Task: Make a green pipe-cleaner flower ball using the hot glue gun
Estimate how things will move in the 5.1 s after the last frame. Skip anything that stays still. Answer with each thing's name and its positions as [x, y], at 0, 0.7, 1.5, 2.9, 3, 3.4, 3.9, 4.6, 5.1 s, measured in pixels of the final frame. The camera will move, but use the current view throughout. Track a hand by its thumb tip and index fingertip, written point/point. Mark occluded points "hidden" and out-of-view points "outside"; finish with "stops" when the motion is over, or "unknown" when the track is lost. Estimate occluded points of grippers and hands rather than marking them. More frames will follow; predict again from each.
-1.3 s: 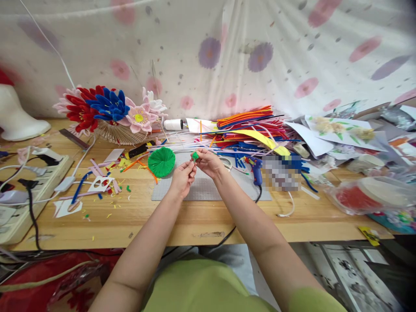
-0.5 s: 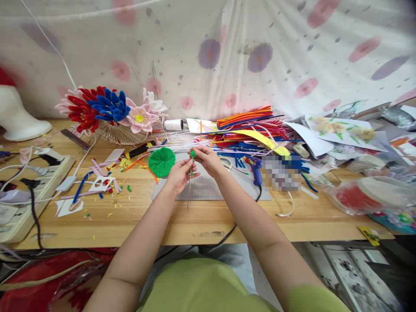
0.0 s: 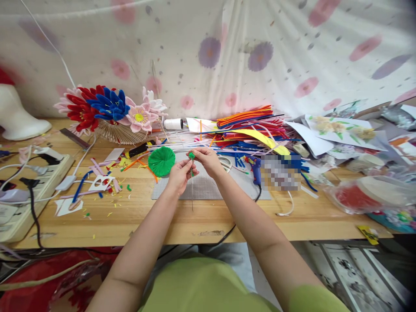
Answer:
wire stem with green pipe-cleaner ball: [191, 159] [189, 161] [186, 161] [184, 164] stops
left hand: [195, 159]/[192, 162] [191, 161]/[190, 162] [190, 160]/[187, 161] [186, 162]/[183, 159] [184, 160]/[183, 157] [176, 159]/[183, 160] [178, 163]/[181, 159] [180, 164]/[182, 161] [184, 160]/[182, 160]
right hand: [192, 151]/[190, 153] [188, 155]/[186, 154] [193, 152]/[190, 148] [192, 168]/[194, 169] [192, 167]/[195, 170] [192, 169]/[194, 171] [194, 170]/[197, 172] stops

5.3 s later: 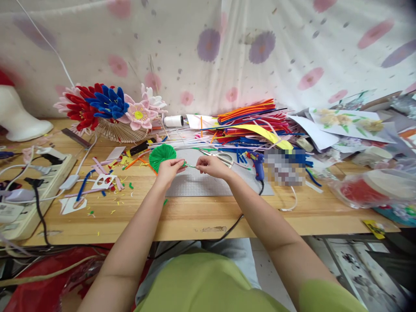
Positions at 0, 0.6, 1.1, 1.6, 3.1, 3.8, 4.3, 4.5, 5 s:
wire stem with green pipe-cleaner ball: [188, 166] [188, 165] [188, 163] [188, 161] [178, 150] [195, 165] stops
blue hot glue gun: [258, 165] [258, 165] [258, 165] [258, 165] [258, 165] [253, 154] [219, 160] stops
left hand: [187, 160]/[185, 160] [187, 161]/[186, 158] [185, 157]/[186, 156] [186, 157]/[187, 155] [180, 148]/[180, 146] [199, 168]/[193, 165] [196, 170]/[189, 165] stops
right hand: [196, 168]/[198, 169] [195, 167]/[198, 169] [196, 166]/[197, 167] [195, 165]/[194, 167] [234, 173]/[236, 178] [247, 152]/[245, 157] [213, 164]/[219, 172] [212, 165]/[217, 171] [211, 165]/[215, 169]

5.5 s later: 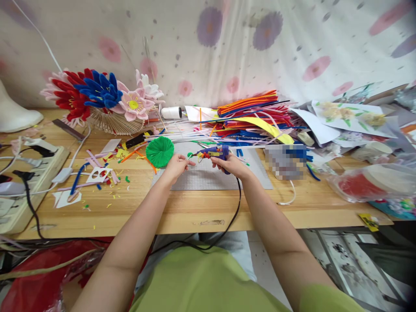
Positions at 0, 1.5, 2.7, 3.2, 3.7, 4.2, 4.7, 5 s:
blue hot glue gun: [216, 153] [215, 152] [228, 151] [267, 159] [259, 165] stops
left hand: [189, 163]/[185, 158] [191, 163]/[184, 158] [191, 162]/[184, 159] [193, 161]/[187, 159] [196, 163]/[189, 161] [197, 162]/[194, 160] [197, 163]/[198, 158] [196, 163]/[199, 156]
right hand: [210, 158]/[213, 165] [210, 157]/[216, 164] [222, 153]/[220, 160] [258, 158]/[259, 165] [245, 174]/[254, 178] [199, 153]/[197, 152] [200, 152]/[200, 151] [200, 151]/[200, 150]

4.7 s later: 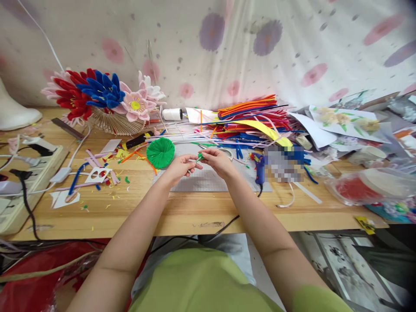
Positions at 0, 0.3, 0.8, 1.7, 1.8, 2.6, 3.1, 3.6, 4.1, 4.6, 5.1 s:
wire stem with green pipe-cleaner ball: [198, 159] [198, 158] [198, 156] [195, 155] [195, 155] [194, 154] [189, 153] [166, 144] [193, 126] [210, 118] [210, 102]
green pipe-cleaner disc: [161, 153] [161, 153] [161, 153] [161, 153] [161, 153] [161, 153] [161, 153] [161, 153] [161, 153] [162, 156] [181, 158]
left hand: [198, 164]/[199, 159] [197, 164]/[200, 158] [198, 161]/[199, 160] [195, 159]/[195, 158] [195, 159]/[195, 158] [194, 159]/[195, 158] [189, 157]/[190, 157] [167, 141]/[167, 140] [150, 147]/[145, 144] [158, 149]/[156, 147] [176, 156]/[176, 154]
right hand: [201, 154]/[201, 153] [201, 152]/[201, 152] [200, 154]/[199, 151] [196, 151]/[195, 151] [195, 152]/[195, 152] [195, 151]/[195, 150] [193, 147]/[193, 144] [169, 170]/[169, 168] [185, 148]/[189, 149] [197, 139]/[200, 141] [193, 134]/[198, 134]

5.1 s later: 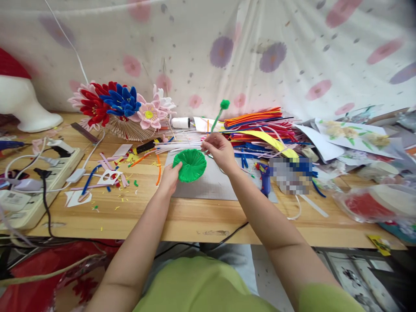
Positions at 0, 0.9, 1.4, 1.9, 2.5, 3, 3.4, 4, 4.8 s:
wire stem with green pipe-cleaner ball: [220, 114] [203, 127] [206, 141] [205, 136] [208, 138] [209, 140] [210, 139] [211, 139] [200, 151]
green pipe-cleaner disc: [190, 165] [193, 167] [195, 166] [197, 161] [201, 154] [203, 154] [202, 150] [206, 150] [201, 155]
left hand: [184, 162]/[185, 160] [186, 160]/[188, 160] [186, 159]/[189, 158] [189, 153]/[192, 153] [194, 144]/[196, 145] [194, 146]/[197, 145] [194, 145]/[199, 144] [199, 144]/[202, 142] [195, 153]/[194, 144]
right hand: [202, 142]/[207, 143] [194, 153]/[196, 153] [195, 157]/[196, 157] [198, 150]/[201, 154] [201, 147]/[205, 150] [202, 149]/[206, 152] unknown

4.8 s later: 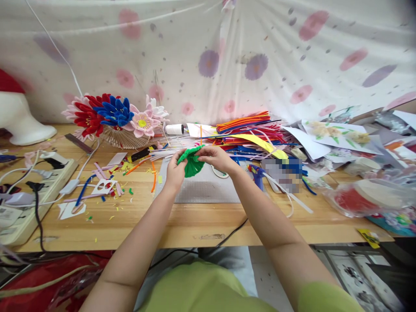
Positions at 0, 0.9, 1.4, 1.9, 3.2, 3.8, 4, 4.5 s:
wire stem with green pipe-cleaner ball: [192, 157] [191, 160] [192, 164] hidden [200, 164] [189, 164] stops
green pipe-cleaner disc: [192, 161] [191, 163] [192, 166] [190, 166] [206, 156] [188, 150] stops
left hand: [188, 158]/[187, 150] [189, 161]/[185, 151] [197, 165]/[191, 157] [194, 163]/[189, 156] [204, 165]/[201, 165] [199, 159]/[194, 161] [195, 157]/[191, 159] [191, 157]/[189, 159]
right hand: [197, 159]/[196, 158] [198, 157]/[205, 149] [192, 165]/[197, 157] [195, 162]/[196, 157] [209, 155]/[207, 157] [194, 169]/[195, 166] [190, 166]/[194, 165] [186, 167]/[190, 169]

